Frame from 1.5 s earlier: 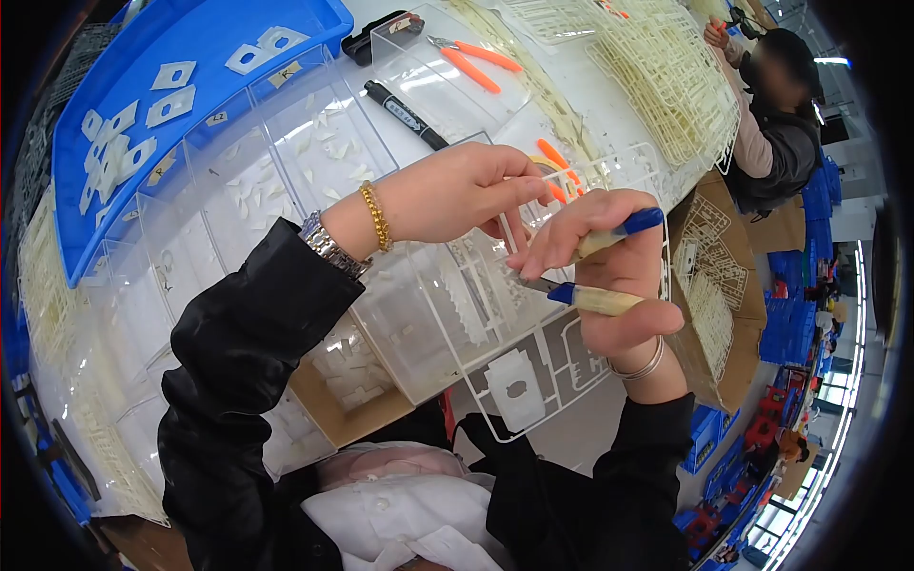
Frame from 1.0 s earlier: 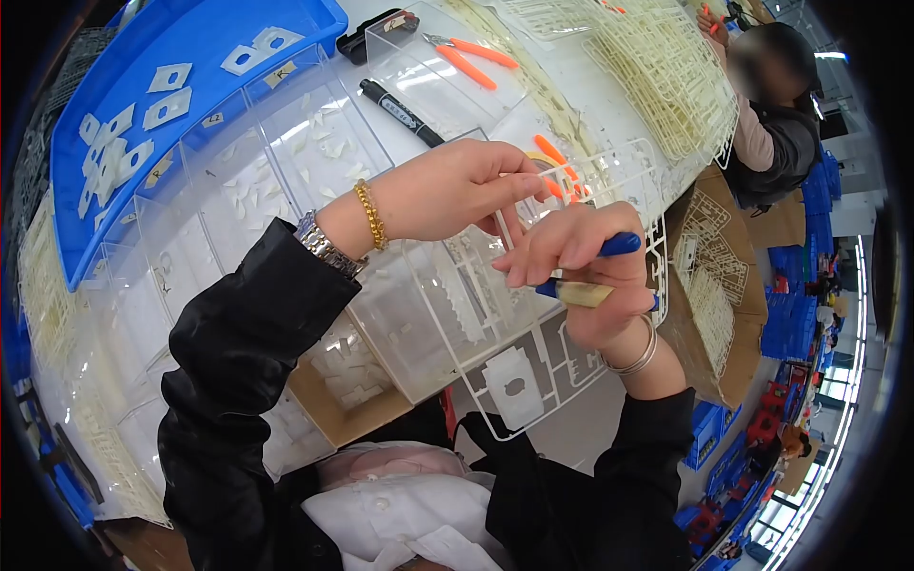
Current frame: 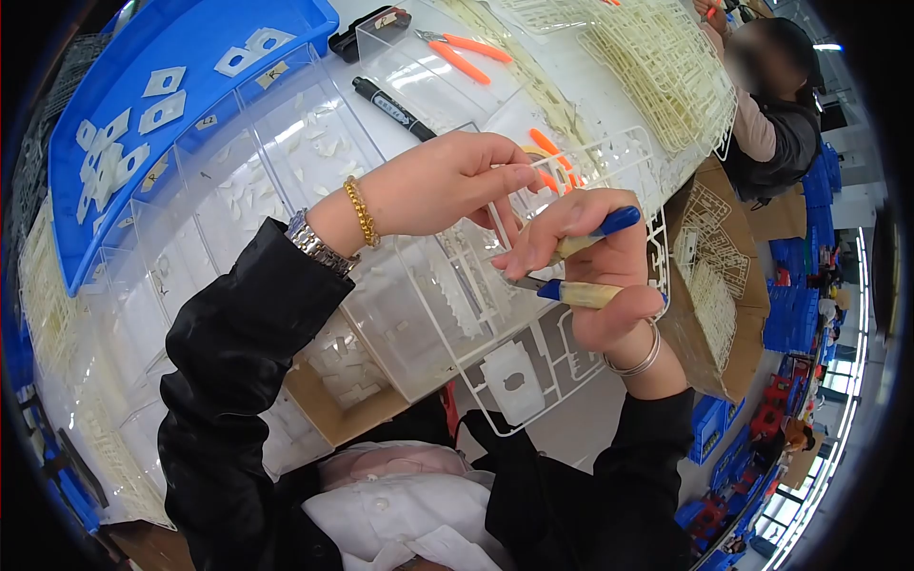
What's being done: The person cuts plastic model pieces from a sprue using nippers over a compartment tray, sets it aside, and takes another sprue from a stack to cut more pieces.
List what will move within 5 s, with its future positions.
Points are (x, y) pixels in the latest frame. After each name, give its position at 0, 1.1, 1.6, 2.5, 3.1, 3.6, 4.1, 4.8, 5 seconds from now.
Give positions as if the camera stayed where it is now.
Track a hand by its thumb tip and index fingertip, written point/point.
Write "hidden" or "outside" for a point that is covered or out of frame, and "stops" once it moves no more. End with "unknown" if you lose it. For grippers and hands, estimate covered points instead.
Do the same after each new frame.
white plastic sprue: (540, 287) (542, 284) (551, 278) (588, 221) (604, 225) (515, 346) (505, 343) stops
blue-handled nippers: (570, 270) (576, 288) (655, 284) (690, 371) (789, 295) (596, 177) (546, 178) (546, 186) (546, 186)
white plastic plate with round hole: (513, 383) (517, 380) (535, 375) (633, 394) (539, 395) (382, 394) stops
white serrated plastic strip: (454, 298) (456, 295) (465, 291) hidden hidden (390, 265) (391, 270) stops
left hand: (534, 174)/(534, 186) (534, 173)/(533, 185) (533, 158)/(532, 174) (332, 192)/(375, 158) (528, 33)/(519, 83) (508, 203)/(538, 198) (503, 215)/(527, 227) (502, 215)/(516, 231) (495, 237)/(519, 226)
right hand: (672, 326)/(570, 221) (681, 362)/(558, 235) (782, 333)/(661, 169) (802, 444)/(767, 242) unknown

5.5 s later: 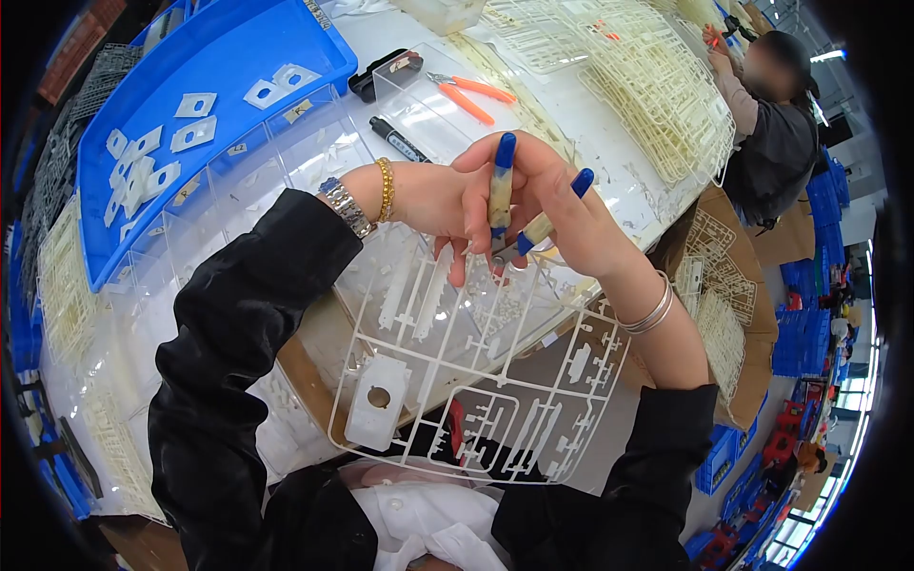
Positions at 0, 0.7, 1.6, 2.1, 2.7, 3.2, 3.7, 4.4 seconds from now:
white plastic sprue: (493, 361) (490, 365) (160, 341) (175, 368) (202, 333) (196, 347) (170, 394) (151, 399)
blue-handled nippers: (517, 220) (632, 221) (446, 466) (414, 459) (445, 454) (430, 454) (429, 459) (403, 501)
white plastic plate with round hole: (377, 398) (377, 405) (282, 491) (284, 485) (319, 480) (308, 498) (305, 535) (154, 527)
white serrated plastic strip: (394, 293) (390, 285) (196, 469) (229, 487) (246, 490) (247, 512) (248, 533) hidden
left hand: (491, 245)/(513, 258) (521, 231)/(509, 255) (94, 382)/(110, 354) (158, 453)/(151, 389) (161, 429)/(171, 382) (164, 444)/(172, 409) (97, 448)/(121, 369) (71, 303)/(96, 309)
right hand: (570, 164)/(465, 168) (792, 204)/(594, 84) (429, 451)/(433, 372) (399, 421)/(368, 397) (435, 419)/(433, 421) (404, 436)/(421, 372) (392, 445)/(387, 369) outside/(405, 373)

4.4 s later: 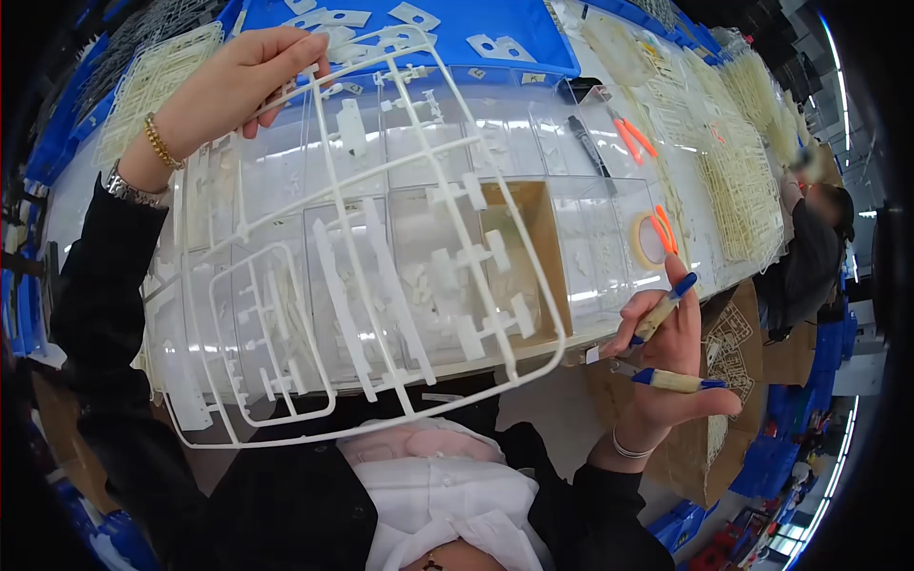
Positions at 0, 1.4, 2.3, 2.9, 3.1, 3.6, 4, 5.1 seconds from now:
white plastic sprue: (321, 214) (436, 263) (436, 262) (435, 263) (436, 263) (361, 252) (337, 268) (245, 260)
blue-handled nippers: (653, 353) (576, 277) (569, 268) (583, 292) (580, 297) (547, 305) (470, 305) (343, 313)
white plastic plate with round hole: (186, 393) (341, 322) (339, 323) (339, 323) (339, 324) (259, 331) (256, 339) (174, 349)
left hand: (327, 43)/(321, 83) (488, 142)/(471, 146) (488, 142)/(471, 144) (489, 142)/(471, 143) (487, 142)/(472, 143) (439, 99)/(407, 119) (390, 169)/(350, 161) (279, 127)/(249, 143)
right hand: (748, 420)/(667, 261) (582, 391)/(605, 243) (594, 354)/(606, 236) (638, 401)/(620, 253) (616, 416)/(612, 265) (612, 441)/(606, 249) (499, 432)/(490, 283) (388, 418)/(385, 252)

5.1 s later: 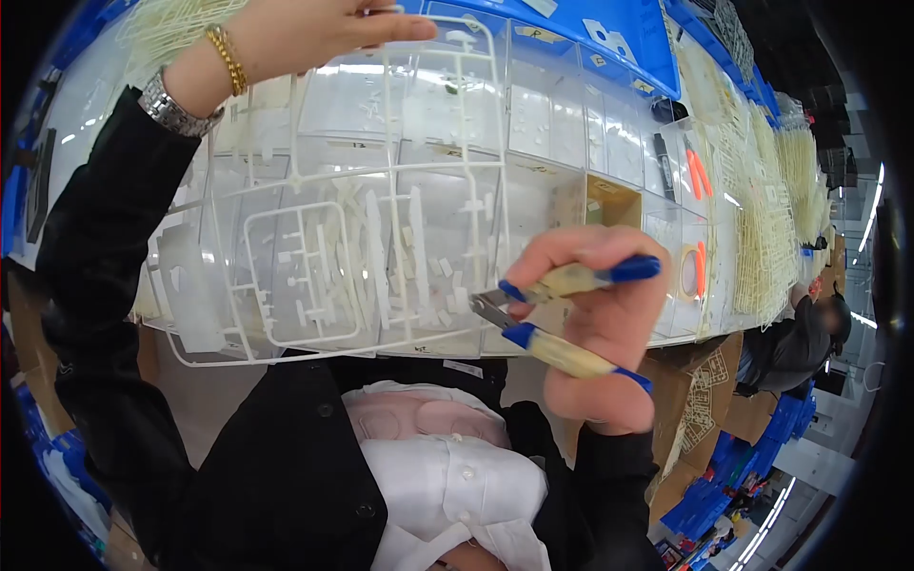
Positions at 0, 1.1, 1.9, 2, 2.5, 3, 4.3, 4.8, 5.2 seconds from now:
white plastic sprue: (314, 183) (284, 188) (261, 220) (261, 220) (264, 219) (267, 217) (252, 190) (226, 145) (378, 56)
blue-handled nippers: (543, 314) (505, 264) (266, 195) (263, 198) (268, 227) (310, 320) (514, 305) (525, 268) (650, 263)
white plastic plate with round hole: (187, 288) (182, 287) (185, 312) (185, 312) (186, 313) (188, 313) (180, 307) (138, 278) (195, 234)
left hand: (421, 31)/(361, 37) (359, 34)/(324, 46) (310, 85)/(272, 98) (310, 85)/(272, 100) (315, 83)/(267, 99) (304, 80)/(272, 100) (307, 23)/(243, 60) outside unknown
right hand: (638, 455)/(583, 246) (696, 349)/(569, 132) (236, 209)/(316, 110) (234, 223)/(317, 111) (279, 367)/(321, 145) (364, 475)/(332, 257) (574, 264)/(562, 156) (503, 253)/(520, 206) (649, 248)/(669, 201)

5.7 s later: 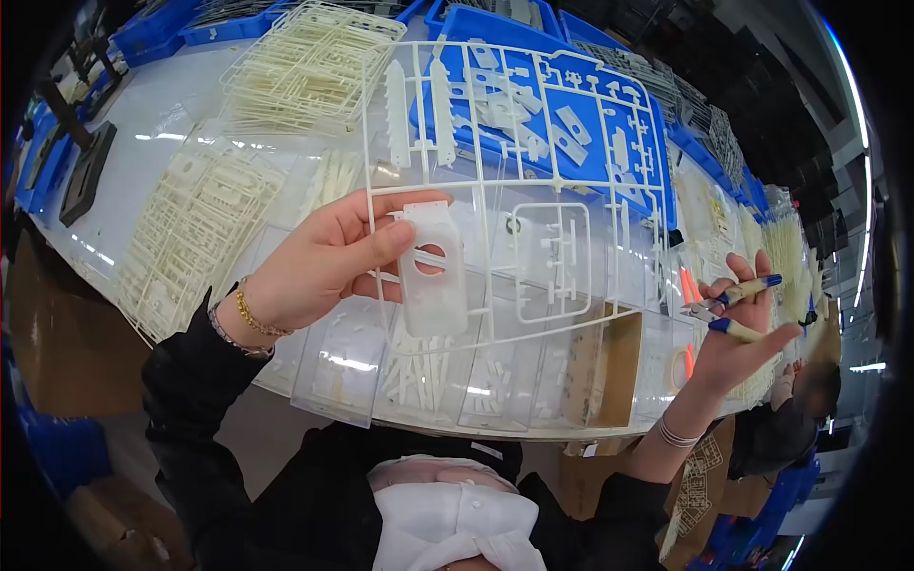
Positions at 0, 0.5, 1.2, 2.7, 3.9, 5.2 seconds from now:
white plastic sprue: (528, 186) (559, 221) (527, 184) (550, 406) (420, 98) (617, 310)
blue-handled nippers: (730, 313) (594, 343) (666, 348) (489, 302) (739, 300) (691, 394)
white plastic plate with round hole: (431, 266) (479, 297) (465, 263) (477, 368) (286, 156) hidden
white serrated plastic strip: (397, 114) (447, 146) (467, 91) hidden (293, 6) (485, 218)
left hand: (410, 224)/(436, 202) (464, 264)/(481, 234) (461, 247)/(480, 183) (491, 379)/(534, 314) (289, 159)/(273, 77) (502, 300)/(497, 220)
right hand: (800, 330)/(756, 253) (690, 472)/(599, 236) (753, 461)/(713, 246) (429, 317)/(439, 354) (824, 276)/(762, 210) (689, 386)/(705, 358)

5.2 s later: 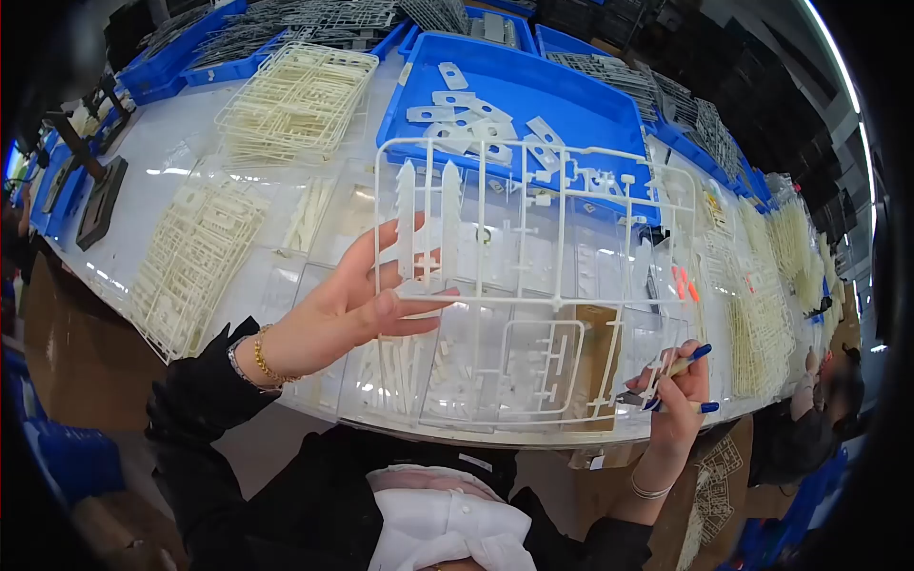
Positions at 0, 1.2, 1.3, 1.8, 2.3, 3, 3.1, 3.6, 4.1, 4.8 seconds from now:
white plastic sprue: (550, 297) (495, 351) (496, 350) (484, 336) (477, 326) (363, 247) (349, 229) (341, 237) (419, 271) (464, 327)
blue-handled nippers: (667, 388) (455, 290) (452, 292) (446, 328) (437, 341) (549, 408) (565, 409) (607, 403) (648, 380) (626, 355)
white serrated plastic strip: (406, 218) (423, 308) (423, 308) (413, 295) (405, 296) (271, 198) (269, 191) hidden hidden hidden
left hand: (397, 281)/(417, 220) (418, 332)/(432, 271) (416, 331)/(430, 271) (407, 315)/(423, 259) (401, 304)/(426, 265) (261, 174)/(295, 174) (261, 171)/(289, 176) (255, 173)/(282, 185) (288, 187)/(337, 197) (393, 275)/(414, 256)
right hand: (662, 380)/(680, 349) (482, 378)/(488, 211) (489, 374)/(490, 224) (503, 415)/(482, 245) (486, 443)/(457, 306) (639, 522)/(609, 334) (647, 502)/(617, 338) (693, 449)/(648, 340) (735, 392)/(678, 314) (691, 384)/(666, 285)

